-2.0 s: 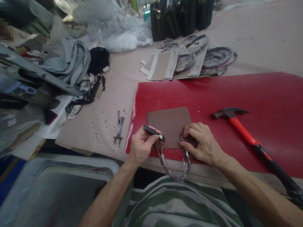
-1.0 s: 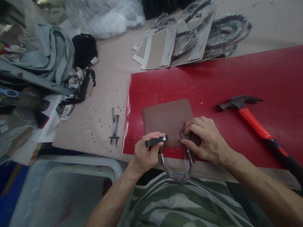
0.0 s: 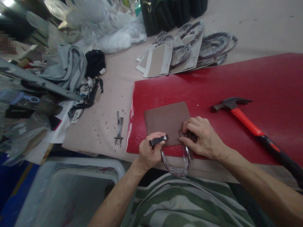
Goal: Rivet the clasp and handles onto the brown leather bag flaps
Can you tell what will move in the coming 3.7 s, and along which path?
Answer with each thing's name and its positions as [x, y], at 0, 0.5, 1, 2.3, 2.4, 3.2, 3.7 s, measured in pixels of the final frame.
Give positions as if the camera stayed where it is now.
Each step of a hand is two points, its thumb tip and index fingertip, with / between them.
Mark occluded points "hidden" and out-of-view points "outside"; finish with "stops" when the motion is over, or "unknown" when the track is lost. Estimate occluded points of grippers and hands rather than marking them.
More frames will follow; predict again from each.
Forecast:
flat black chisel punch: [159, 140] [160, 136] [159, 133] [148, 130] [148, 130] [157, 135] [157, 135]
left hand: [162, 140]/[162, 137] [163, 137]/[165, 135] [163, 134]/[162, 132] [152, 127]/[147, 129] [153, 127]/[149, 129] [162, 137]/[161, 133] [162, 137]/[162, 133]

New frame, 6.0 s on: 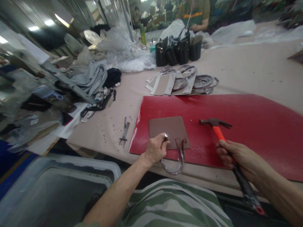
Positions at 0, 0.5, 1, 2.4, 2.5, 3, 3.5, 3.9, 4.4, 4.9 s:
red and black claw hammer: [228, 151] [219, 142] [230, 147] [194, 138] [194, 138] [194, 139] [193, 139] [193, 138] [220, 132] [221, 139]
right hand: [217, 138]/[222, 145] [210, 143]/[219, 152] [207, 143]/[213, 152] [183, 135]/[189, 135] [183, 135]/[190, 135] [183, 135]/[190, 135] [183, 135]/[190, 135] [183, 135]/[189, 134] [207, 129]/[214, 138] unknown

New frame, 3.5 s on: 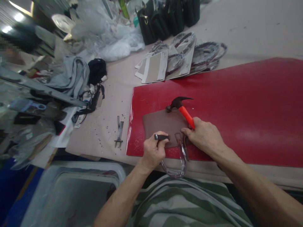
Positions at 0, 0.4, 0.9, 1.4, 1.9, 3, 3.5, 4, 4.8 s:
red and black claw hammer: [197, 131] [196, 130] [234, 131] [236, 142] [238, 154] [197, 131] [197, 130] [197, 132] [197, 133]
flat black chisel punch: [161, 137] [164, 135] [166, 133] [168, 132] [168, 133] [109, 122] hidden hidden [112, 130]
thin round hole punch: [118, 123] [118, 123] [118, 123] [118, 123] [118, 123] [118, 123] [117, 121] [129, 125] [160, 135]
left hand: [166, 138]/[168, 136] [167, 138]/[169, 136] [168, 138]/[170, 136] [169, 137]/[171, 135] [168, 138]/[171, 135] [111, 127]/[112, 127] [118, 122]/[118, 124] unknown
right hand: [184, 128]/[192, 126] [184, 128]/[192, 125] [213, 129]/[224, 139] unknown

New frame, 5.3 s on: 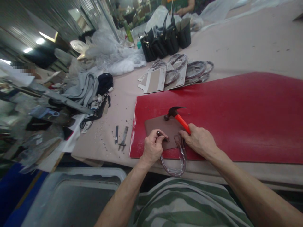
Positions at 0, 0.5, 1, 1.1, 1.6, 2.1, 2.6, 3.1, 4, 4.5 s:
red and black claw hammer: [193, 136] [195, 133] [216, 135] [221, 133] [215, 145] [206, 147] [236, 135] [204, 133] [198, 133] [204, 132]
thin round hole punch: [162, 136] [164, 136] [163, 137] [164, 136] [163, 136] [163, 138] [164, 136] [164, 138] [126, 126] [125, 130]
plain brown leather panel with handle: [164, 133] [164, 133] [164, 133] [164, 133] [164, 133] [164, 133] [164, 133] [164, 133] [164, 133] [161, 139]
left hand: [162, 136]/[165, 136] [165, 138]/[168, 138] [165, 138]/[168, 139] [166, 139]/[169, 140] [165, 137]/[168, 139] [166, 139]/[169, 139] [166, 138]/[169, 140] [168, 139]/[170, 139] [137, 132]/[139, 131] [152, 159]/[146, 148]
right hand: [182, 131]/[189, 132] [185, 128]/[189, 134] [200, 130]/[213, 137] [202, 132]/[216, 139] [200, 142]/[213, 148] [198, 147]/[211, 155] [203, 135]/[215, 144] [191, 129]/[198, 133] [188, 130]/[192, 132] [193, 126]/[199, 129]

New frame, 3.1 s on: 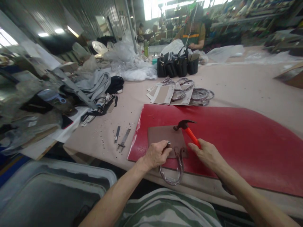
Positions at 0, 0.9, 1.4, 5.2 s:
red and black claw hammer: [201, 149] [195, 148] [202, 148] [201, 142]
thin round hole punch: [169, 145] [132, 128] [131, 130] [131, 130]
left hand: [169, 148]/[170, 149] [141, 136]/[142, 136] [151, 165]/[146, 152] [153, 132]/[155, 131]

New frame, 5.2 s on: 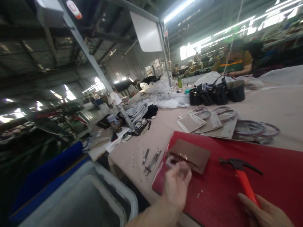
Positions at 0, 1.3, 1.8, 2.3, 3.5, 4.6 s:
red and black claw hammer: [253, 202] [253, 207] [255, 212] [270, 220] stops
two-pronged metal punch: [151, 165] [151, 165] [151, 162] [154, 159] [164, 170] [166, 174]
brown leather panel with clasp and handle: [188, 156] [199, 180] stops
left hand: [178, 164]/[180, 164] [165, 185]/[169, 183] [150, 167]/[147, 167] [158, 161]/[155, 159] [171, 176]/[171, 174] [173, 179]/[174, 178]
right hand: [235, 191]/[247, 204] [232, 190]/[241, 203] [232, 191]/[244, 204] [246, 200]/[256, 215] [187, 188]/[190, 175] [187, 188]/[190, 176]

